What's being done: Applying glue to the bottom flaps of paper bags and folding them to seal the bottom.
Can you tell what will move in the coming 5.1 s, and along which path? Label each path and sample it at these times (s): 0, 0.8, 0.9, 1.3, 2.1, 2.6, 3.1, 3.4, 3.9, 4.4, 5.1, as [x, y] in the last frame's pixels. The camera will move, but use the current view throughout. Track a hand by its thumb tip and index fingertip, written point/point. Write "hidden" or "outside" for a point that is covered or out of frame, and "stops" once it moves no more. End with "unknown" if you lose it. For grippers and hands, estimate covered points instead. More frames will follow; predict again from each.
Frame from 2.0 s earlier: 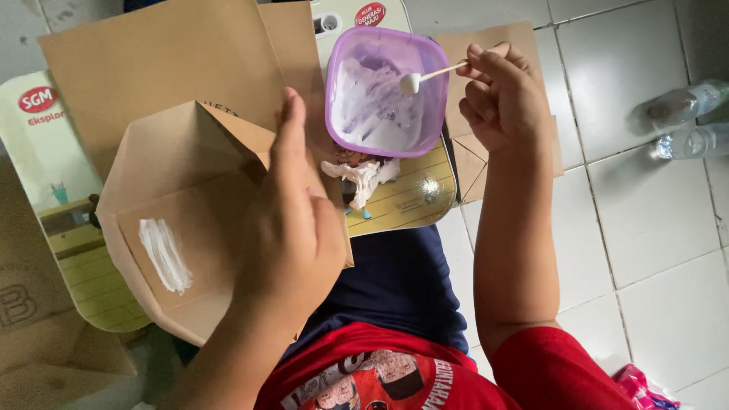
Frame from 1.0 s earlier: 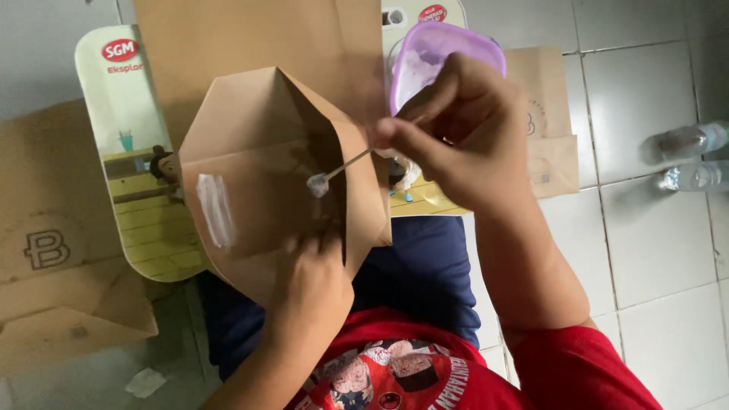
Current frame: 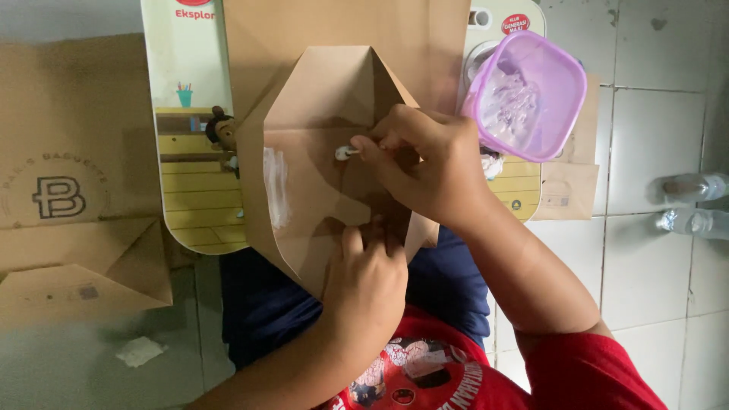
wooden glue applicator stick: [354, 150] [349, 196] [352, 177] [344, 171] [356, 166] [354, 178] [358, 168] [355, 197] [349, 211] [359, 205] [352, 154]
left hand: [386, 255]/[390, 239] [382, 263]/[391, 244] [385, 260]/[390, 236] [382, 266]/[388, 252] [388, 265]/[389, 225] [388, 263]/[391, 243] [391, 263]/[391, 213] [389, 263]/[396, 239] [389, 268]/[393, 248] [391, 264]/[392, 234] [388, 264]/[390, 238]
right hand: [361, 138]/[384, 150] [350, 177]/[384, 182] [355, 158]/[391, 168] [342, 176]/[388, 188] [370, 167]/[385, 173] [363, 181]/[376, 180] [374, 170]/[394, 178] [362, 193]/[388, 200] [352, 200]/[375, 204] [365, 188]/[397, 200] [367, 158]/[378, 167]

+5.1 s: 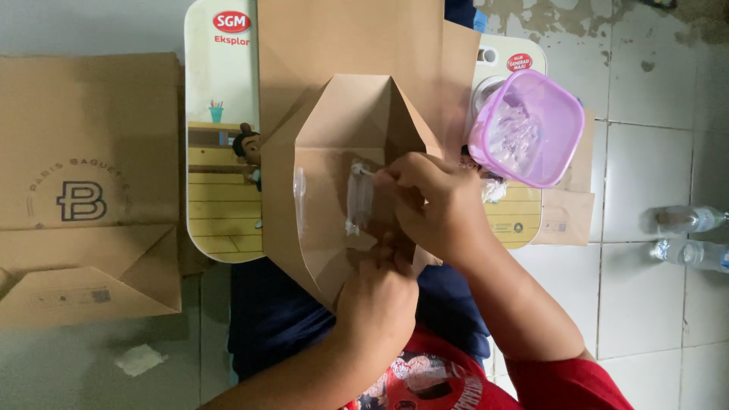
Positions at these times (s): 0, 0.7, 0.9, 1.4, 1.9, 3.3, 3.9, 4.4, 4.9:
brown paper bag with open bottom flaps: [355, 145] [349, 143] [350, 143] [363, 137] [393, 139] [354, 149] stops
wooden glue applicator stick: [369, 173] [373, 225] [446, 159] [553, 140] [558, 159] [537, 164] stops
left hand: [396, 279]/[399, 254] [393, 282]/[399, 246] [389, 275]/[396, 265] [395, 266]/[389, 273] [397, 245]/[412, 236] [289, 200]/[267, 132] stops
right hand: [385, 177]/[395, 186] [386, 216]/[402, 220] [501, 154]/[539, 183] [568, 150]/[584, 163] [589, 180]/[585, 193] [374, 252]/[347, 155] stops

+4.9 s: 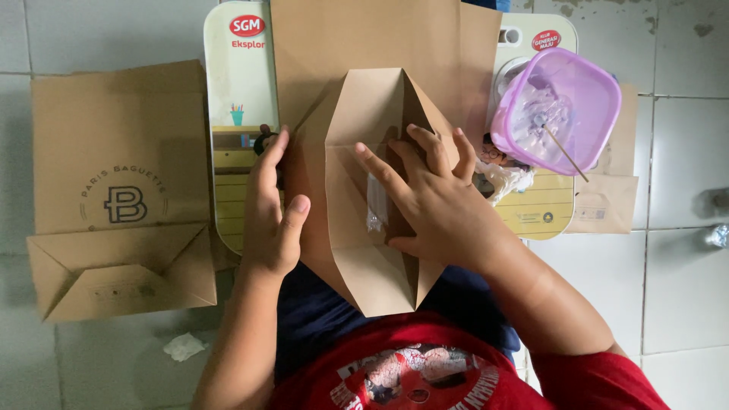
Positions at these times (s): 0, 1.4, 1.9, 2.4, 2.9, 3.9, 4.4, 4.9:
left hand: [301, 198]/[282, 134] [299, 198]/[281, 133] [299, 198]/[283, 134] [296, 198]/[288, 135] [339, 188]/[324, 130] [304, 186]/[299, 131] [308, 185]/[301, 136] [298, 184]/[299, 135]
right hand: [393, 246]/[360, 151] [393, 245]/[359, 152] [395, 245]/[360, 152] [386, 207]/[383, 147] [404, 198]/[418, 118] [335, 276]/[312, 210] [328, 223]/[320, 173] [432, 197]/[422, 207]

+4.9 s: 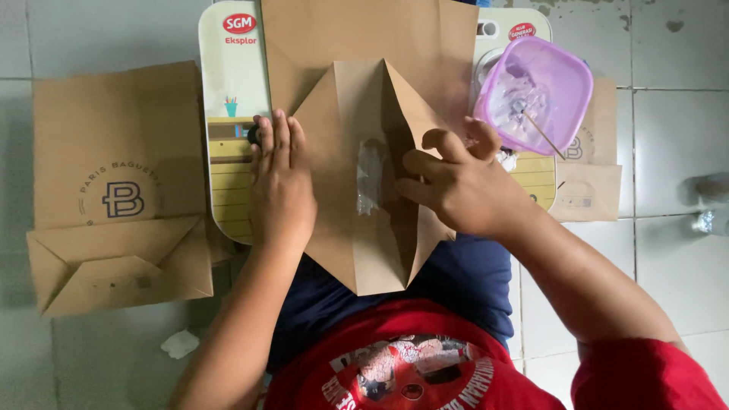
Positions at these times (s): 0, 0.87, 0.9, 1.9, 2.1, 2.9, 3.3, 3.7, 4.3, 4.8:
wooden glue applicator stick: [543, 136] [543, 136] [543, 136] [545, 85] [542, 85] [522, 98] [517, 105] [513, 115] [522, 108] [563, 103]
purple plastic glue tub: [534, 97] [534, 97] [534, 97] [534, 97] [534, 97] [527, 106] [524, 106] [521, 107] [531, 97] [533, 90]
left hand: [292, 172]/[291, 124] [284, 173]/[297, 125] [287, 171]/[298, 125] [284, 182]/[306, 129] stops
right hand: [419, 175]/[410, 187] [548, 145]/[529, 132] [558, 139]/[548, 120] [555, 88]/[561, 89] [558, 89]/[564, 90] [549, 92]/[559, 94] [553, 101]/[552, 97] [553, 103]/[547, 102] [567, 102]/[559, 97] [616, 97]/[600, 110]

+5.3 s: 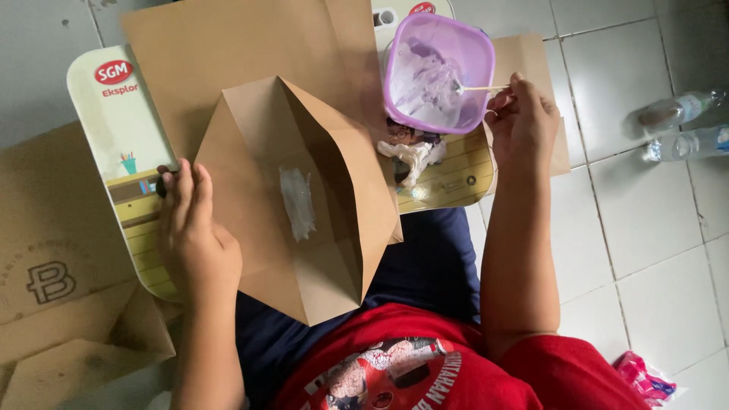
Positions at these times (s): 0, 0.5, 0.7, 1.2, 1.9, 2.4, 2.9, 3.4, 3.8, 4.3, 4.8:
wooden glue applicator stick: [483, 88] [352, 170] [320, 173] [329, 172] [330, 169] [320, 172] [320, 183] [336, 204] [334, 185] [331, 188] [325, 198]
left hand: [198, 226]/[200, 169] [232, 206]/[235, 165] [234, 204]/[233, 166] [233, 203]/[231, 164] [399, 277]/[376, 221] [411, 270]/[363, 218] [410, 262]/[372, 214] [420, 265]/[385, 223] [416, 265]/[387, 230] [415, 264]/[381, 219] [413, 260]/[387, 237]
right hand: [514, 77]/[509, 99] [395, 142]/[414, 147] [331, 171]/[337, 171] [344, 184]/[340, 188] [350, 197]/[348, 197] [338, 205]/[336, 205] [349, 198]/[337, 202] [352, 198]/[349, 205] [348, 183]/[346, 194] [348, 173]/[339, 181] [342, 199]/[336, 200]

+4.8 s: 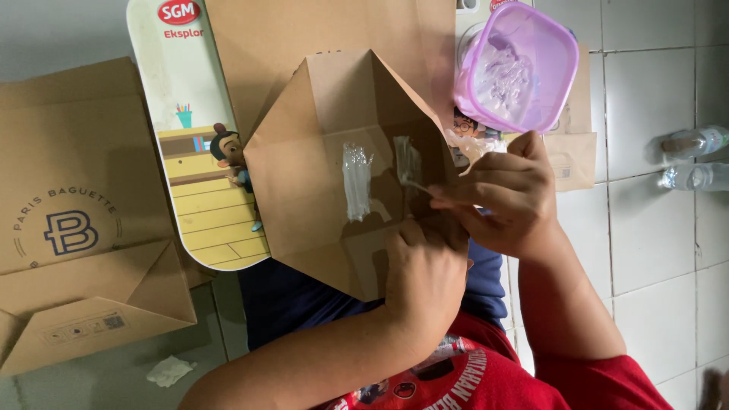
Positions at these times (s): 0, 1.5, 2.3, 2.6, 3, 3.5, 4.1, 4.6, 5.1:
brown paper bag with open bottom flaps: [345, 128] [347, 128] [348, 128] [346, 128] [349, 125] [371, 120] [368, 124] [349, 128] [346, 131]
wooden glue applicator stick: [420, 188] [426, 177] [427, 169] [431, 195] [519, 141] [541, 113] stops
left hand: [466, 259]/[446, 233] [438, 237]/[445, 228] [443, 238]/[444, 233] [459, 248]/[440, 212] [472, 261]/[440, 232] [402, 186]/[381, 197] [298, 153]/[304, 121] [327, 166]/[310, 114] [329, 167]/[311, 114]
right hand: [440, 192]/[433, 192] [450, 173]/[450, 180] [453, 167]/[451, 173] [446, 190]/[444, 196] [608, 133]/[613, 137] [582, 117]/[605, 115] [439, 173]/[436, 143] [388, 178]/[388, 117] [365, 219]/[385, 125]

